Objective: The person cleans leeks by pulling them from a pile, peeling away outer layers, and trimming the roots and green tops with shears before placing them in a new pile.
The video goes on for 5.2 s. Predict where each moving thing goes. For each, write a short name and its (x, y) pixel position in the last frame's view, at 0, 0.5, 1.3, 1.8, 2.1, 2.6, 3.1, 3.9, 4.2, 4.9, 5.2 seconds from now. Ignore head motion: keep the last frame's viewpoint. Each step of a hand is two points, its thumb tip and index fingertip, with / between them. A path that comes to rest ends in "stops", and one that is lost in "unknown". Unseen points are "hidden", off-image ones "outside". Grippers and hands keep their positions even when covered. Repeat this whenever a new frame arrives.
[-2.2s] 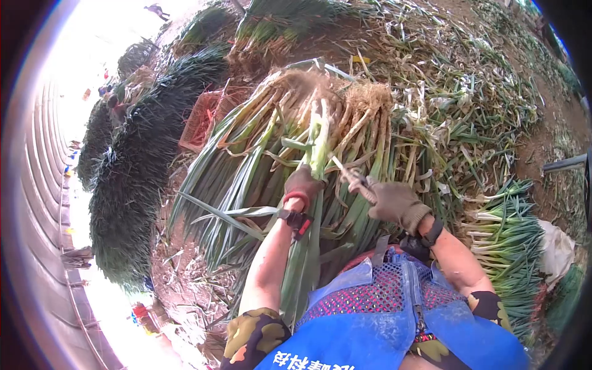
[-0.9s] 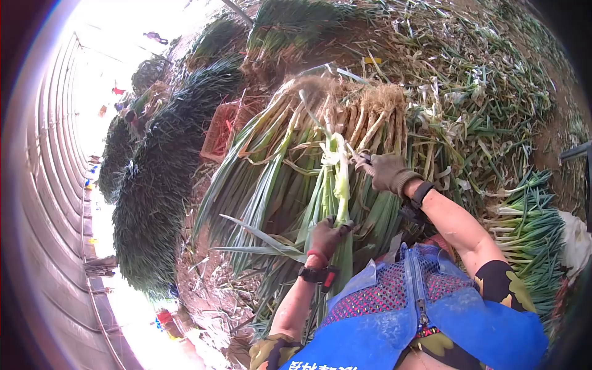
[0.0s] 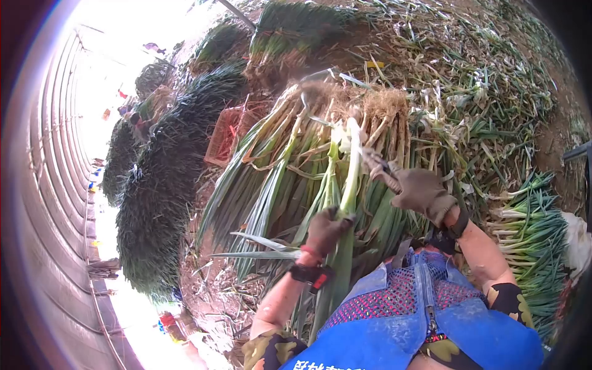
metal shears-like hand tool: (379, 167) (374, 169) (353, 189) (369, 174) (364, 183) (352, 178) (354, 177) (378, 180) (385, 183) (372, 189) (376, 170)
long leafy leek: (340, 211) (347, 226) (327, 184) (328, 189) (334, 217) (340, 225) (341, 225) (288, 202) (263, 191) stops
left hand: (353, 216)/(342, 211) (362, 233)/(349, 226) (325, 185)/(316, 182) (337, 193)/(323, 192) (344, 224)/(328, 222) (350, 235)/(333, 232) (352, 236)/(335, 232) (299, 212)/(290, 212) (295, 186)/(288, 178) (340, 192)/(330, 183) (328, 184)/(325, 181)
right hand: (397, 196)/(399, 171) (389, 191)/(392, 176) (373, 204)/(373, 188) (387, 205)/(382, 177) (381, 211)/(378, 187) (364, 191)/(366, 178) (360, 188)/(366, 179) (396, 210)/(392, 186) (401, 215)/(398, 189) (390, 213)/(389, 193) (392, 197)/(393, 177)

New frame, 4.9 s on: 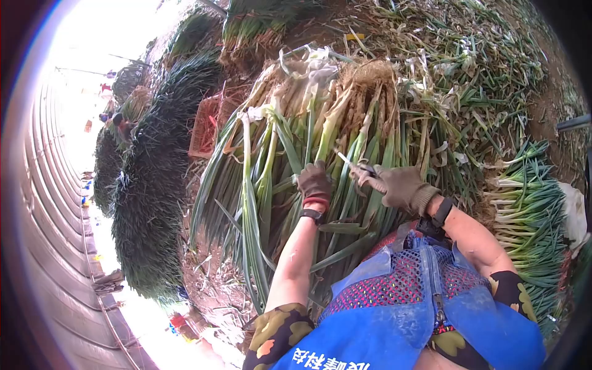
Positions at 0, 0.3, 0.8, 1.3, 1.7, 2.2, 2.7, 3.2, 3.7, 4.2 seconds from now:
metal shears-like hand tool: (362, 171) (364, 151) (374, 181) (374, 164) (365, 145) (367, 191) (397, 177) (411, 170) (409, 174) (383, 167)
thin leek: (320, 161) (316, 156) (323, 165) (342, 202) (345, 204) (312, 168) (331, 190) (331, 190) (307, 182) (305, 206)
left hand: (328, 175)/(317, 166) (315, 168)/(312, 165) (324, 179)/(320, 173) (349, 216)/(338, 206) (345, 216)/(344, 207) (320, 179)/(310, 152) (318, 194)/(314, 183) (312, 152)/(300, 145) (311, 185)/(304, 181) (355, 159)/(352, 157)
right hand: (383, 196)/(381, 174) (384, 179)/(384, 157) (404, 210)/(396, 180) (396, 190)/(393, 168) (377, 160)/(382, 147) (400, 223)/(386, 180) (421, 216)/(415, 179) (425, 212)/(428, 172) (423, 214)/(426, 174) (403, 198)/(405, 174)

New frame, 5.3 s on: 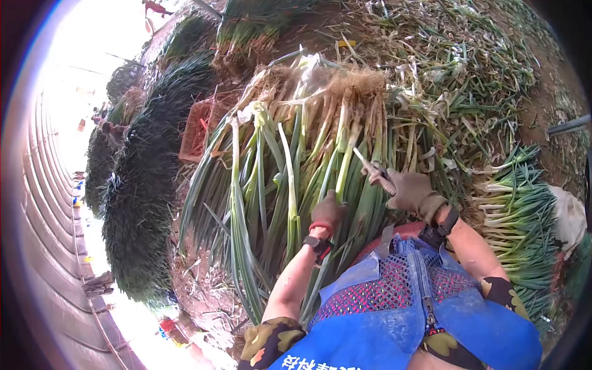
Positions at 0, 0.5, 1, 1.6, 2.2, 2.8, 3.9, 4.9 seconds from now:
metal shears-like hand tool: (374, 170) (383, 175) (374, 176) (366, 182) (353, 176) (355, 181) (360, 172) (358, 191)
long leafy leek: (339, 188) (342, 209) (342, 225) (253, 198) (263, 202) stops
long leafy leek: hidden hidden hidden hidden (322, 174) (324, 181) (326, 201) (322, 203)
left hand: (345, 205)/(333, 198) (348, 221)/(335, 215) (348, 237)/(336, 231) (260, 207)/(251, 200) (324, 188)/(316, 180) (327, 190)/(319, 185) (334, 207)/(325, 196) (330, 208)/(311, 191)
right hand: (393, 199)/(396, 180) (398, 208)/(399, 186) (390, 203)/(393, 184) (391, 208)/(385, 183) (368, 202)/(369, 186) (375, 210)/(375, 194) (382, 201)/(380, 180) (386, 217)/(383, 193)

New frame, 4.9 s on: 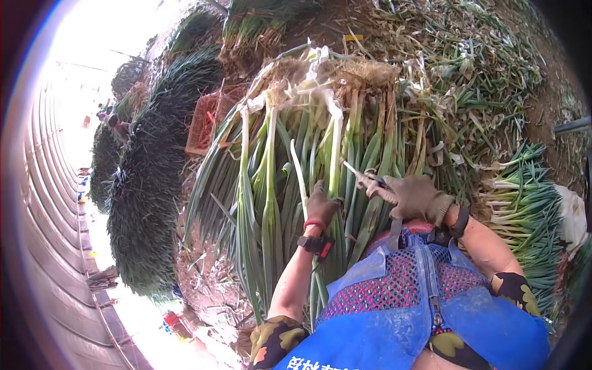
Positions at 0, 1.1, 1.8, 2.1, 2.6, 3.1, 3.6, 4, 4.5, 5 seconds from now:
metal shears-like hand tool: (369, 181) (372, 166) (379, 177) (378, 177) (382, 158) (370, 142) (399, 158) (401, 170) (405, 173) (405, 173)
long leafy leek: (333, 192) (266, 187) (272, 184) stops
long leafy leek: hidden (344, 154) (347, 157) (352, 165) (345, 180) (345, 187) (272, 188) (292, 186) stops
left hand: (339, 200)/(321, 182) (269, 198)/(263, 185) (351, 162)/(343, 157) (355, 168)/(346, 160) (352, 185)/(339, 178) (351, 193)/(338, 184) (280, 195)/(268, 186) (369, 164)/(367, 156) (376, 163)/(373, 158) (374, 164)/(364, 155)
right hand: (397, 207)/(394, 184) (394, 193)/(393, 171) (399, 206)/(399, 182) (400, 205)/(400, 184) (402, 189)/(401, 168) (387, 163)/(390, 150) (412, 191)/(412, 170) (419, 200)/(423, 178) (420, 197)/(423, 180) (421, 205)/(421, 179)

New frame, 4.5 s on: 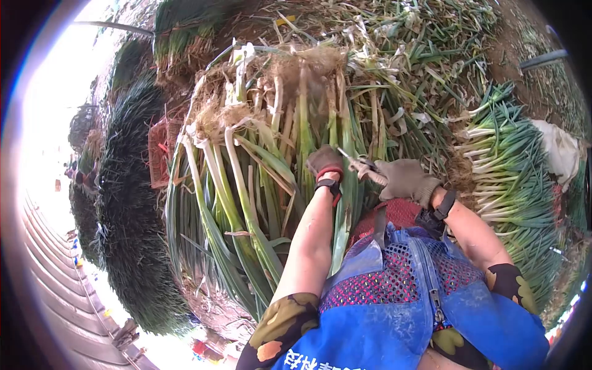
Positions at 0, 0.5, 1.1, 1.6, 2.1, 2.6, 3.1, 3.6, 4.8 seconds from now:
metal shears-like hand tool: (362, 167) (362, 169) (351, 161) (336, 157) (350, 150) (336, 150) (341, 165) (337, 170) (329, 154)
long leafy leek: (332, 153) (321, 162) (309, 197) (311, 218) (261, 228) (237, 189) stops
long leafy leek: hidden hidden hidden hidden hidden hidden (311, 153) (309, 176) (317, 220)
left hand: (332, 157)/(327, 152) (327, 163)/(315, 154) (316, 208)/(310, 198) (320, 231)/(314, 221) (267, 237)/(261, 224) (296, 154)/(289, 146) (317, 158)/(306, 153) (314, 179)/(300, 172) (321, 231)/(308, 219)
right hand: (384, 190)/(385, 170) (387, 201)/(382, 171) (378, 189)/(372, 162) (363, 183)/(358, 158) (378, 183)/(370, 152) (354, 176)/(355, 159) (364, 191)/(361, 165) (367, 196)/(363, 170) (350, 174)/(355, 158)

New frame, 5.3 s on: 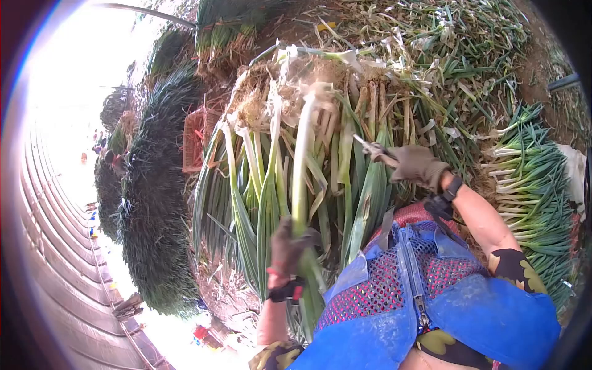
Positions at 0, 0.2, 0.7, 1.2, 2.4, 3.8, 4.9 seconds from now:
metal shears-like hand tool: (376, 151) (411, 152) (410, 164) (418, 154) (405, 170) (400, 170) (385, 161)
long leafy leek: (299, 227) (264, 213) (259, 204) (259, 204) (259, 204) hidden hidden
long leafy leek: hidden hidden (372, 152) (378, 147) (353, 217) (277, 171) (257, 159)
left hand: (310, 232)/(301, 224) (272, 219)/(257, 203) (369, 154)/(365, 147) (388, 159)/(383, 150) (364, 227)/(359, 213) (280, 189)/(281, 163) (338, 166)/(339, 167)
right hand: (396, 175)/(397, 158) (420, 180)/(424, 164) (418, 181)/(423, 174) (425, 174)/(429, 165) (423, 194)/(424, 173) (415, 198)/(416, 179) (403, 194)/(402, 168)

